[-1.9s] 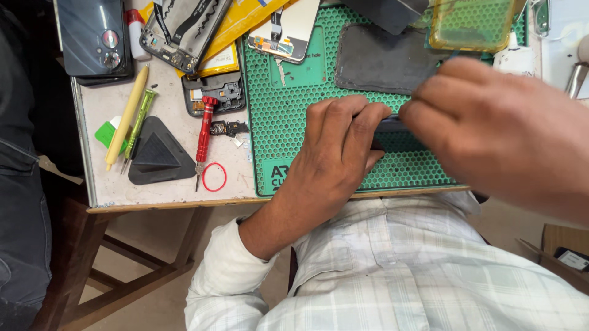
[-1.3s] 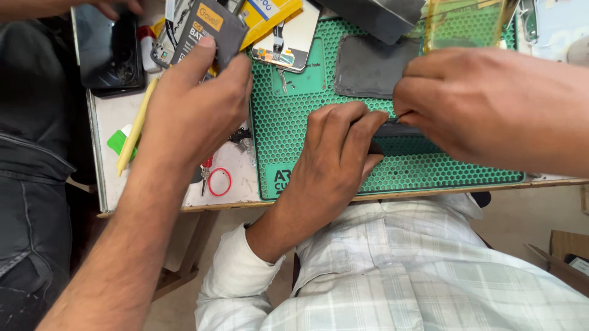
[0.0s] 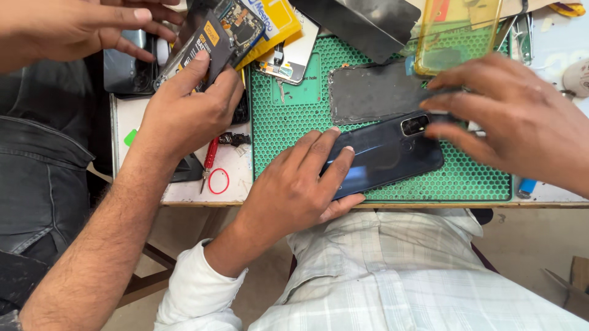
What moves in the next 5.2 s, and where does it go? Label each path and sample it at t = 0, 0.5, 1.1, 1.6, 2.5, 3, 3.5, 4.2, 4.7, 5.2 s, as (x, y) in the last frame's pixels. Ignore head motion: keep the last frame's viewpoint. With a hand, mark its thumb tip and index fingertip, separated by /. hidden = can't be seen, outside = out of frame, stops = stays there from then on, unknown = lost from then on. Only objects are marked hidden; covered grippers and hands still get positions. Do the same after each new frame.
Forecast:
dark blue Oppo smartphone: (377, 155) (375, 150) (368, 158) (365, 154) (364, 152) (363, 151) (363, 150) (360, 163) (357, 162) (360, 154)
left hand: (358, 195)/(345, 150) (348, 178)/(338, 145) (338, 156)/(326, 147) (357, 166)/(346, 153) (381, 169)/(384, 156) (376, 169)/(384, 151) (380, 164)/(386, 153) (373, 196)/(384, 184) (367, 197)/(378, 184) (373, 181)/(381, 166)
right hand: (433, 144)/(428, 107) (428, 171)/(410, 128) (422, 176)/(419, 146) (423, 171)/(422, 144) (418, 172)/(417, 147) (415, 170)/(415, 144) (416, 169)/(416, 145) (412, 198)/(414, 167) (405, 196)/(409, 177) (412, 173)/(406, 166)

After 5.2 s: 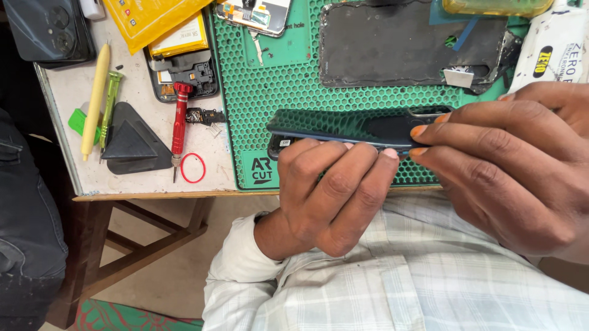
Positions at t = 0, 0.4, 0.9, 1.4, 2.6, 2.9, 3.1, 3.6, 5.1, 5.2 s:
dark blue Oppo smartphone: (364, 129) (368, 123) (383, 110) (381, 107) (391, 95) (383, 108) (377, 119) (351, 138) (433, 232) (433, 234)
left hand: (380, 165)/(392, 148) (391, 150)/(390, 133) (390, 131)/(391, 109) (399, 122)/(389, 109) (387, 105)/(385, 90) (400, 119)/(388, 109) (401, 130)/(389, 126) (340, 139)/(340, 129) (434, 240)/(462, 150) (437, 231)/(461, 156)
right hand: (430, 150)/(424, 144) (433, 133)/(423, 127) (438, 124)/(419, 104) (439, 126)/(418, 106) (440, 131)/(428, 79) (495, 90)/(507, 68) (525, 55)/(538, 30) (458, 88)/(471, 56) (484, 181)/(496, 168) (482, 180)/(490, 170)

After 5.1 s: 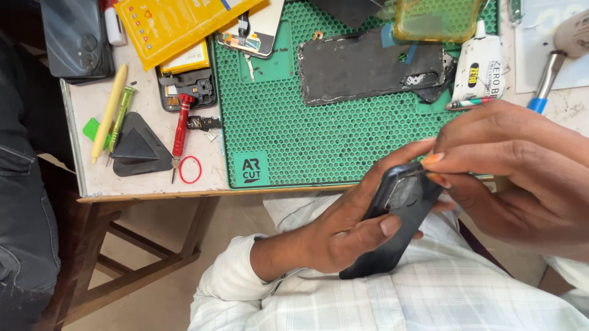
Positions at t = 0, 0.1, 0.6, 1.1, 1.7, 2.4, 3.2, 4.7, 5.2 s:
dark blue Oppo smartphone: (396, 219) (395, 220) (395, 230) (393, 229) (393, 226) (396, 230) (392, 229) (349, 171) (339, 144)
left hand: (394, 221)/(418, 150) (397, 214)/(417, 154) (404, 214)/(419, 173) (400, 213)/(418, 168) (397, 201)/(421, 162) (407, 199)/(424, 166) (413, 208)/(418, 168) (276, 106)/(353, 104) (247, 108)/(285, 62)
right hand: (436, 173)/(438, 157) (435, 173)/(434, 159) (434, 188)/(434, 177) (424, 194)/(430, 171) (426, 200)/(421, 175) (430, 181)/(415, 158) (440, 179)/(405, 163) (412, 109)/(418, 90) (418, 154)/(415, 99)

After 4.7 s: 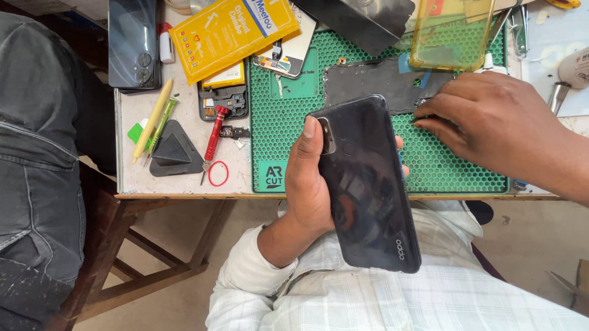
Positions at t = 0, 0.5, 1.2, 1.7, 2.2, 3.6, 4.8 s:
dark blue Oppo smartphone: (365, 182) (358, 156) (376, 133) (389, 145) (360, 133) (367, 160) (346, 139)
left hand: (304, 120)/(371, 122) (279, 120)/(313, 83) (393, 171)/(323, 71) (423, 218)/(357, 99) (363, 191)/(341, 99) (347, 157)/(331, 142) (344, 150)/(335, 120)
right hand: (426, 131)/(431, 114) (431, 170)/(428, 120) (411, 223)/(393, 135) (424, 234)/(409, 153) (404, 217)/(407, 158) (403, 152)/(394, 136) (376, 151)/(358, 129)

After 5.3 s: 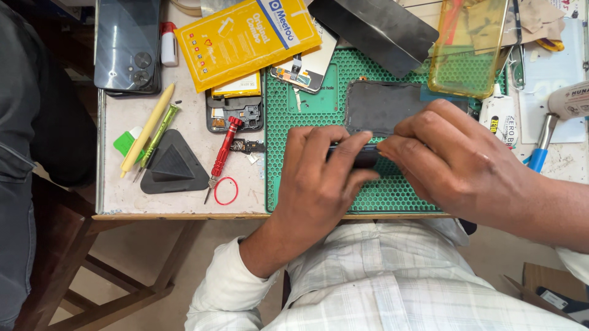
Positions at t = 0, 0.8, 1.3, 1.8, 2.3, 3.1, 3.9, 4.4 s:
dark blue Oppo smartphone: (373, 153) (379, 154) (385, 157) (380, 155) (387, 251) (384, 286) stops
small metal razor blade piece: hidden hidden hidden hidden hidden (410, 271) (404, 270) (395, 267)
left hand: (371, 176)/(365, 134) (369, 177)/(363, 141) (372, 177)/(364, 137) (373, 176)/(360, 134) (376, 226)/(375, 205) (367, 262)/(363, 251) (365, 265)/(366, 255) (379, 277)/(368, 249)
right hand: (403, 159)/(389, 140) (396, 158)/(386, 148) (399, 149)/(388, 135) (404, 146)/(393, 131) (402, 229)/(407, 214) (418, 277)/(419, 260) (410, 274)/(416, 261) (408, 278)/(408, 268)

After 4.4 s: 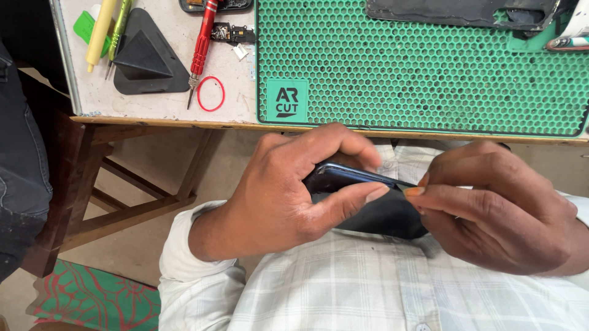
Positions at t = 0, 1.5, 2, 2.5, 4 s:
dark blue Oppo smartphone: (379, 204) (405, 212) (398, 212) (398, 214) (397, 206)
small metal razor blade piece: (402, 188) (419, 204) (416, 211) hidden hidden
left hand: (378, 194)/(371, 162) (398, 235)/(396, 194) (392, 235)/(386, 195) (387, 236)/(381, 200) (384, 209)/(387, 181)
right hand: (416, 201)/(418, 189) (435, 209)/(433, 205) (419, 227)/(436, 220) (412, 225)/(432, 215) (428, 184)/(408, 180)

